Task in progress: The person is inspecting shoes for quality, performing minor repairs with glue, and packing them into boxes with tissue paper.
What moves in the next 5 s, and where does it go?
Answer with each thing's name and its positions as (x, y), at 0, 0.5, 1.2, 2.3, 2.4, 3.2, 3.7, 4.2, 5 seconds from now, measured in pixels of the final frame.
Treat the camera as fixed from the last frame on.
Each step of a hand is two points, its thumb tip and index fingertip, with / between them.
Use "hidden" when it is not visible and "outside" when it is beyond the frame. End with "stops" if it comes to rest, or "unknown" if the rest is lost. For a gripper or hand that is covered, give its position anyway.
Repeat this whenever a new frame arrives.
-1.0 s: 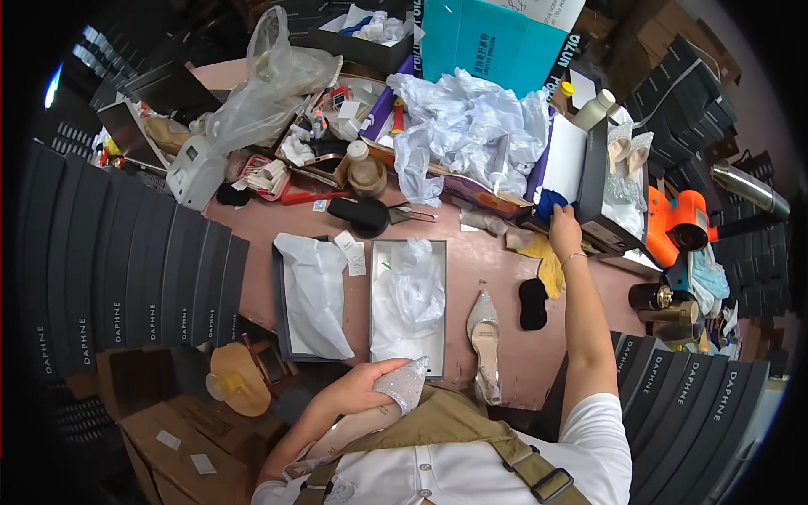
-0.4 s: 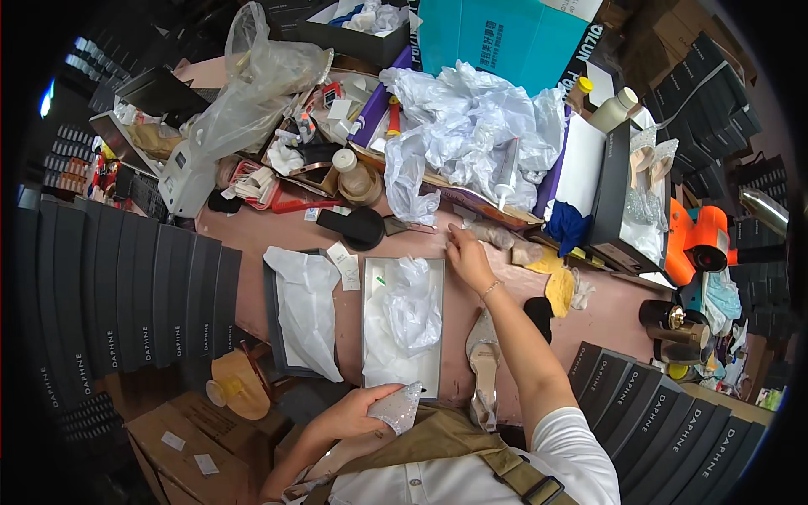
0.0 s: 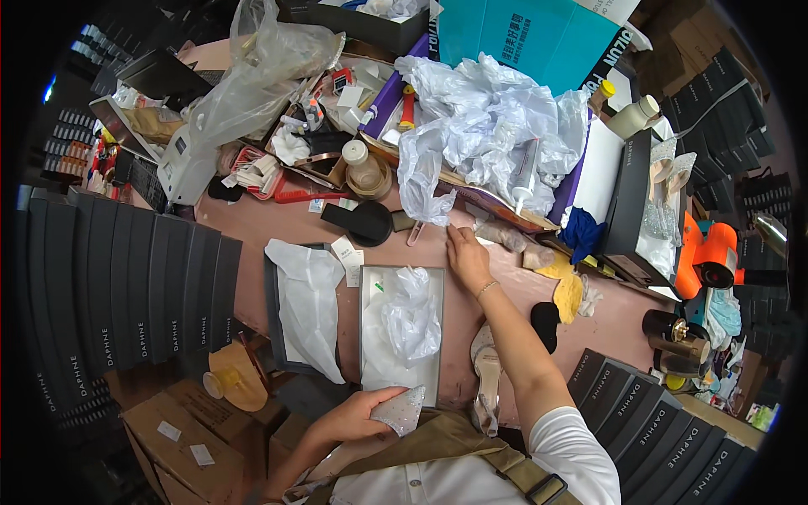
silver rhinestone pointed shoe: (372, 436) (368, 440) (371, 406) (361, 419) (362, 411) (363, 414) (363, 434) (373, 429) (378, 414)
left hand: (390, 428)/(406, 389) (388, 433)/(402, 390) (388, 383)/(379, 337) unknown
right hand: (451, 244)/(449, 227) (456, 239)/(454, 223) (439, 382)/(428, 344) (399, 385)/(392, 354) (399, 384)/(392, 353) (395, 391)/(388, 358) (392, 428)/(381, 402) (393, 433)/(399, 377) (400, 419)/(401, 377)

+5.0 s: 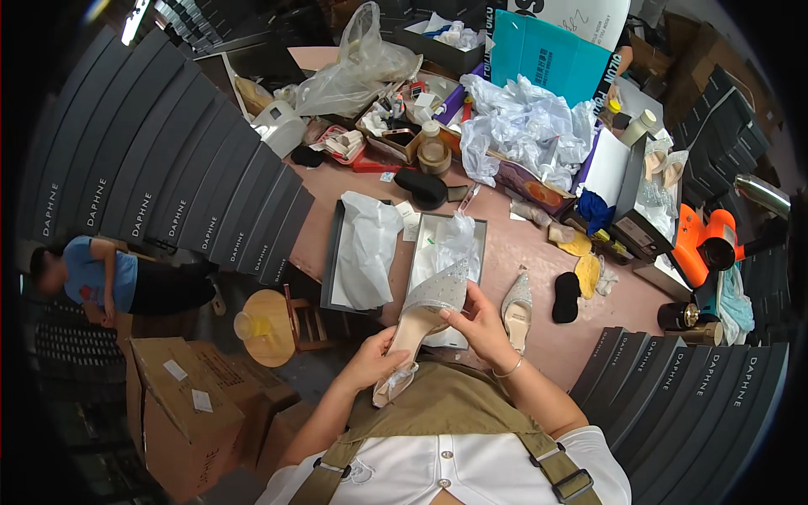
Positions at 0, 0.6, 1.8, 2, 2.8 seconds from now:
silver rhinestone pointed shoe: (418, 326) (393, 298) (455, 279) stops
left hand: (409, 353)/(413, 332) (374, 323)/(391, 313) (440, 300)/(449, 286) stops
right hand: (443, 314)/(447, 282) (413, 308)/(434, 270) (517, 333)/(517, 326) (515, 332)/(515, 326) (518, 325)/(518, 321)

